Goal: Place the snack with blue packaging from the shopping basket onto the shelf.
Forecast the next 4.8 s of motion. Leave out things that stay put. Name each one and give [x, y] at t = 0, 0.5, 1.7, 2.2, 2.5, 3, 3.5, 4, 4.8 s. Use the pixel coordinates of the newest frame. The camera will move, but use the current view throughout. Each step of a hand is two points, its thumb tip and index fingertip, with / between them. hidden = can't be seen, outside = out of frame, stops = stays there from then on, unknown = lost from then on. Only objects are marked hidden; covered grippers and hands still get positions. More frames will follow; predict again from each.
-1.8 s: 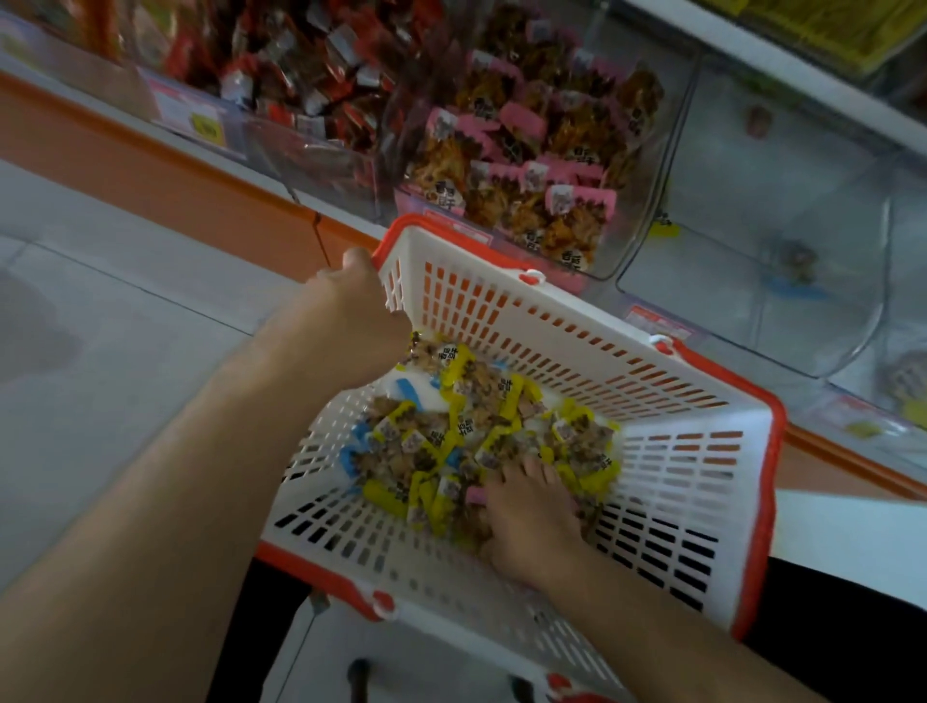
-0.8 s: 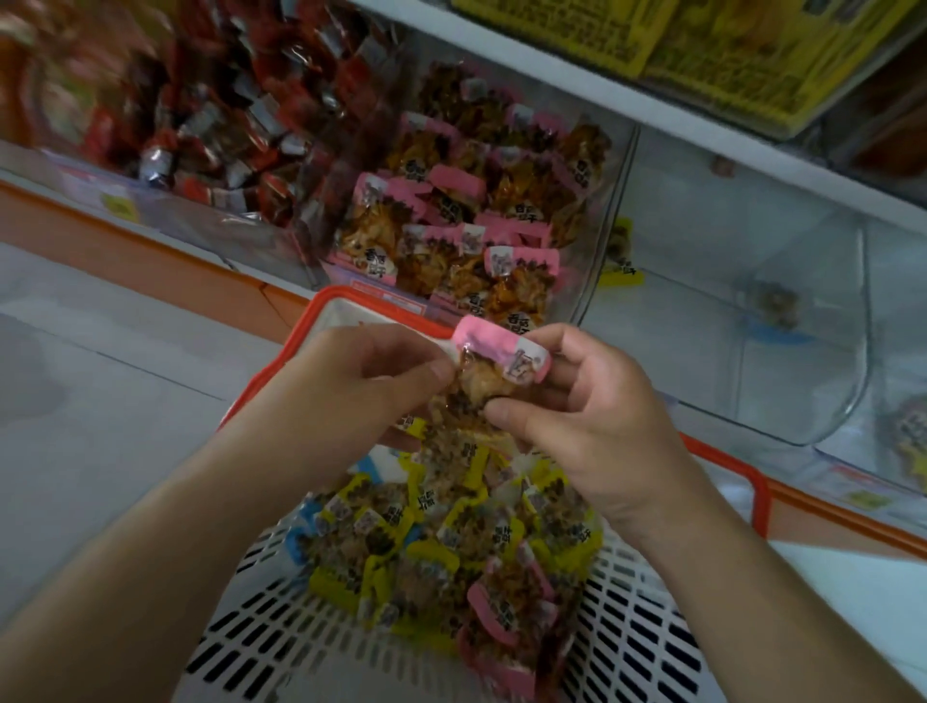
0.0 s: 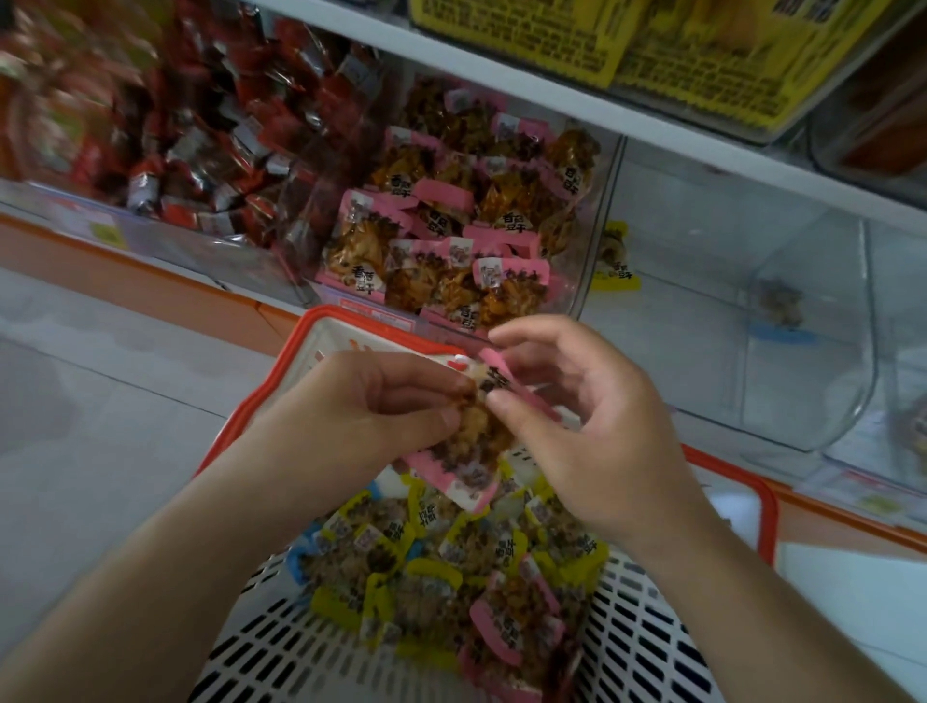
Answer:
white shopping basket with red rim: [466, 558] [466, 558] [466, 558] [453, 559] [477, 545] [480, 550] [463, 577] [468, 549] [468, 549]
pink-edged snack packet: [471, 432] [459, 371] [412, 267] [420, 262] stops
pink-edged snack packet: hidden hidden hidden hidden hidden hidden [481, 536] [494, 429] [500, 277]
left hand: [450, 415]/[469, 390] [434, 368]/[428, 355] [266, 311]/[288, 306] [232, 353]/[233, 311] [242, 475]/[252, 425] [275, 453]/[261, 417] [302, 400]/[287, 358] [474, 465]/[461, 429] [482, 284]/[495, 231]
right hand: [493, 394]/[491, 347] [487, 406]/[505, 288] [406, 294]/[423, 232] [473, 459]/[464, 462] [459, 643]/[494, 609] [519, 633]/[508, 544] [467, 549]/[500, 527] [500, 377]/[514, 377] [598, 360]/[602, 355]

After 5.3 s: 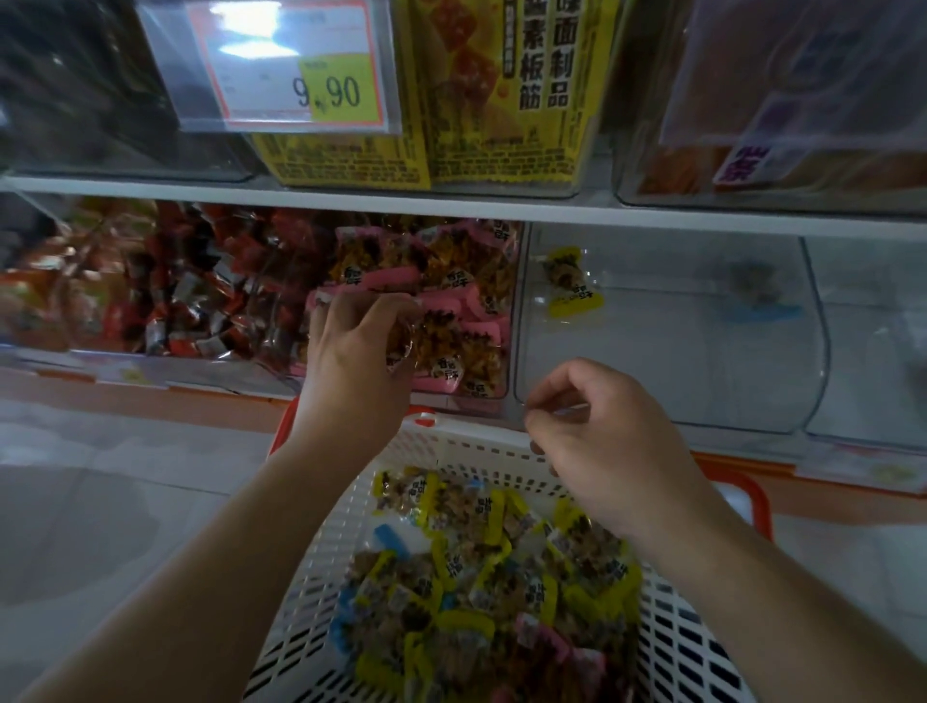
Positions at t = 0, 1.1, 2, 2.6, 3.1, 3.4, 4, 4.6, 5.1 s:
white shopping basket with red rim: [492, 587] [492, 587] [492, 587] [492, 587] [492, 587] [492, 587] [491, 597] [480, 608] [480, 608]
pink-edged snack packet: hidden [418, 610] [459, 489] [472, 339] stops
pink-edged snack packet: hidden hidden hidden hidden hidden hidden hidden [438, 560] [454, 469]
left hand: [405, 364]/[413, 305] [304, 505]/[312, 467] [433, 520]/[444, 451] [455, 361]/[464, 308] [460, 371]/[465, 318] [418, 374]/[428, 325] [252, 579]/[240, 552] [406, 540]/[418, 556] [435, 507]/[429, 500]
right hand: [531, 409]/[526, 404] [428, 608]/[420, 584] [451, 424]/[470, 436] [547, 371]/[536, 381] [535, 387]/[526, 394] [553, 413]/[527, 414] [587, 701]/[577, 695] [443, 605]/[432, 573] [452, 439]/[470, 410]

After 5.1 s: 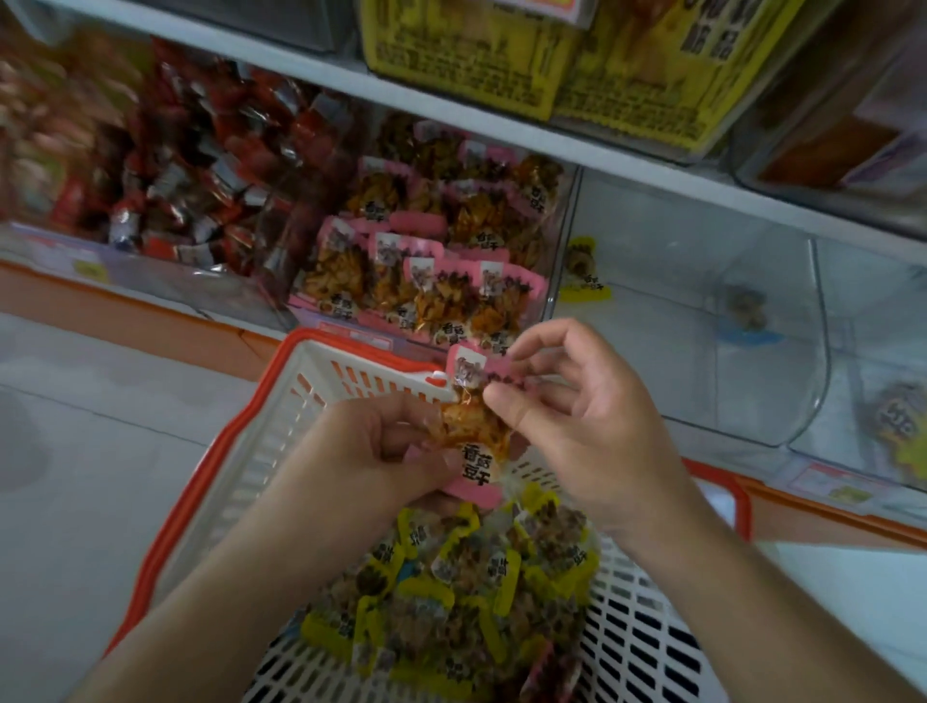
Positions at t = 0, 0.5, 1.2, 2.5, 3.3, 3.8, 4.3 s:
white shopping basket with red rim: [442, 558] [440, 529] [455, 503] [454, 551] stops
pink-edged snack packet: [472, 423] [428, 266] [362, 173] [370, 172] stops
pink-edged snack packet: hidden hidden hidden hidden [481, 603] [484, 467] [452, 384]
left hand: [454, 458]/[446, 450] [294, 354]/[283, 291] [304, 412]/[267, 379] [239, 473]/[235, 427] [242, 472]/[217, 412] [460, 513]/[458, 457] [421, 398]/[440, 381]
right hand: [487, 391]/[512, 364] [427, 273]/[452, 218] [355, 172]/[369, 128] [549, 664]/[507, 636] [501, 552]/[502, 563] [516, 398]/[496, 401] [447, 421]/[469, 357]

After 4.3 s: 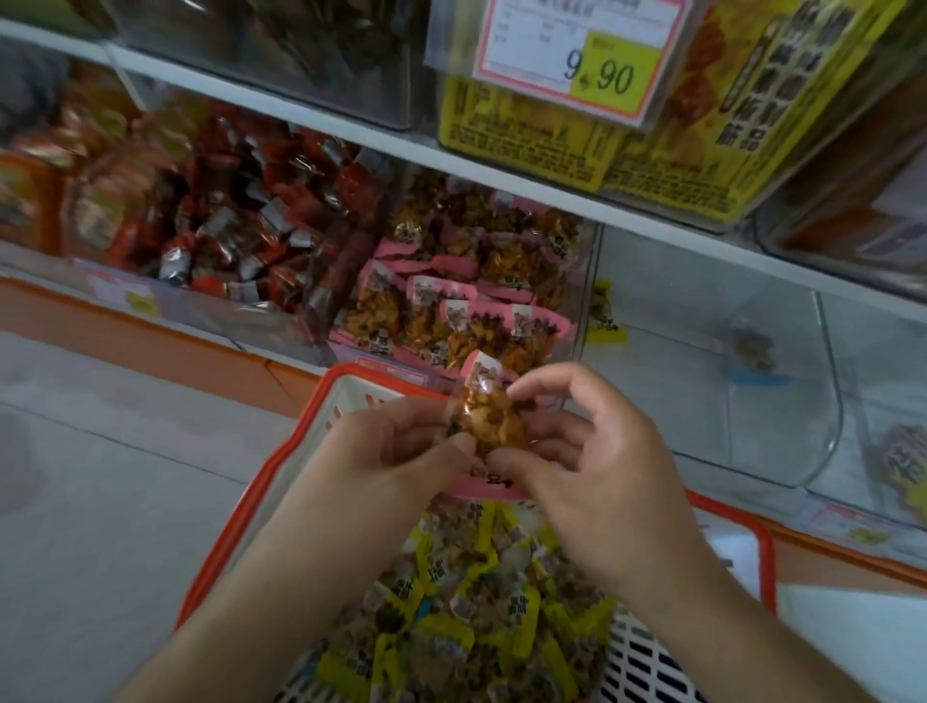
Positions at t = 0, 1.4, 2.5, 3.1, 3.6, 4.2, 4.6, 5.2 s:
pink-edged snack packet: [488, 423] [449, 227] stops
pink-edged snack packet: hidden hidden [521, 536] [541, 435] [514, 443] [516, 438] [508, 422] [506, 237]
left hand: [466, 438]/[484, 422] [316, 423]/[294, 383] [485, 468]/[498, 491] [490, 427]/[496, 441] [485, 433]/[487, 390] [492, 466]/[502, 422] [503, 464]/[504, 418] [399, 409]/[413, 384]
right hand: [487, 460]/[511, 400] [516, 473]/[492, 450] [547, 555]/[513, 521] [566, 445]/[559, 415] [587, 473]/[541, 461] [556, 414]/[567, 364] [509, 449]/[528, 400] [490, 225]/[529, 210]

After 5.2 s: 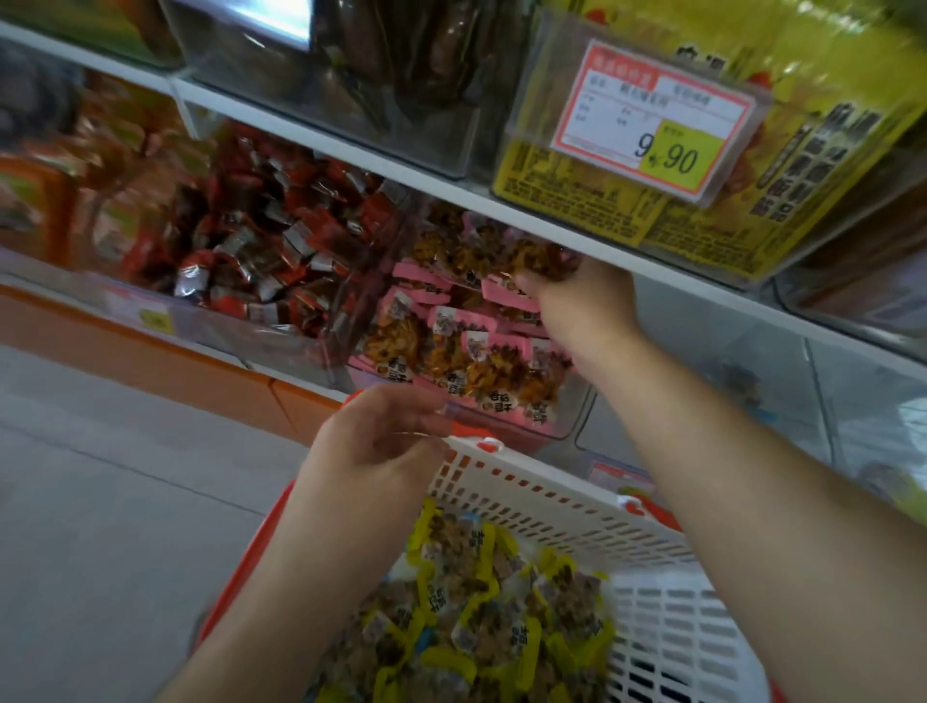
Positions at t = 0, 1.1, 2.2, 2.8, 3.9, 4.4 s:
white shopping basket with red rim: [485, 594] [482, 624] stops
pink-edged snack packet: [524, 272] [524, 295] stops
pink-edged snack packet: outside outside [523, 675] [556, 512] [552, 424] [519, 241]
left hand: [432, 442]/[450, 418] [354, 421]/[360, 376] [388, 477]/[386, 436] [542, 514]/[547, 506] [466, 440]/[494, 417] [414, 424]/[434, 393]
right hand: [513, 262]/[547, 248] [535, 416]/[535, 374] [511, 659]/[499, 626] [581, 449]/[570, 454] [541, 450]/[564, 390] [506, 239]/[536, 218]

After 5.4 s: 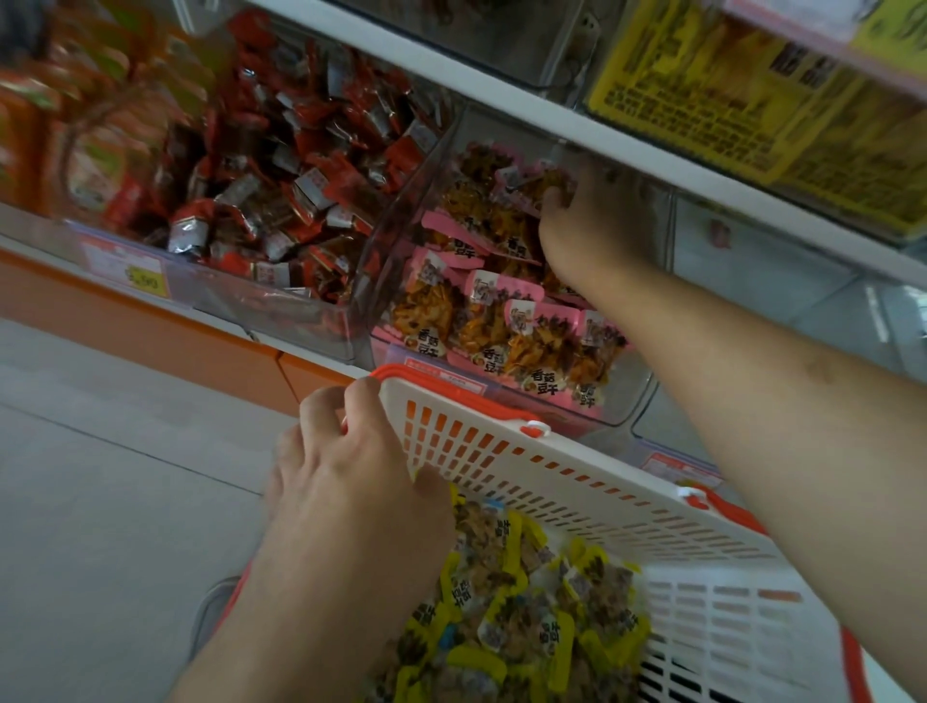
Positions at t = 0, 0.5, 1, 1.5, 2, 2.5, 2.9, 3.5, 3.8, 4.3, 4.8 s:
white shopping basket with red rim: [529, 580] [529, 650] [544, 668] [529, 673] [525, 639] [525, 639] [525, 639] [544, 579] [530, 569] [523, 574] [527, 580]
yellow-edged snack packet: hidden hidden hidden [540, 616] [708, 574] [739, 514] [716, 530] [701, 334] [682, 326] stops
yellow-edged snack packet: [655, 325] [655, 325] [655, 325] [655, 325] [655, 325] [655, 325] [655, 325] [655, 325] [655, 325] [644, 307] [639, 308]
left hand: [424, 452]/[382, 370] [378, 441]/[360, 370] [334, 510]/[366, 423] [373, 483]/[364, 400] [688, 519]/[675, 589] [708, 505]/[706, 483] [676, 503]/[669, 478] [618, 522]/[604, 402] [583, 521]/[566, 414] [572, 526]/[571, 415] [585, 521]/[599, 402]
right hand: [558, 184]/[575, 158] [586, 533]/[579, 496] [533, 693]/[507, 591] [547, 620]/[534, 586] [753, 580]/[762, 570] [733, 507]/[730, 451] [713, 543]/[737, 459] [689, 330]/[713, 314] [684, 329]/[688, 307] [654, 352]/[652, 296] [674, 337]/[687, 298]

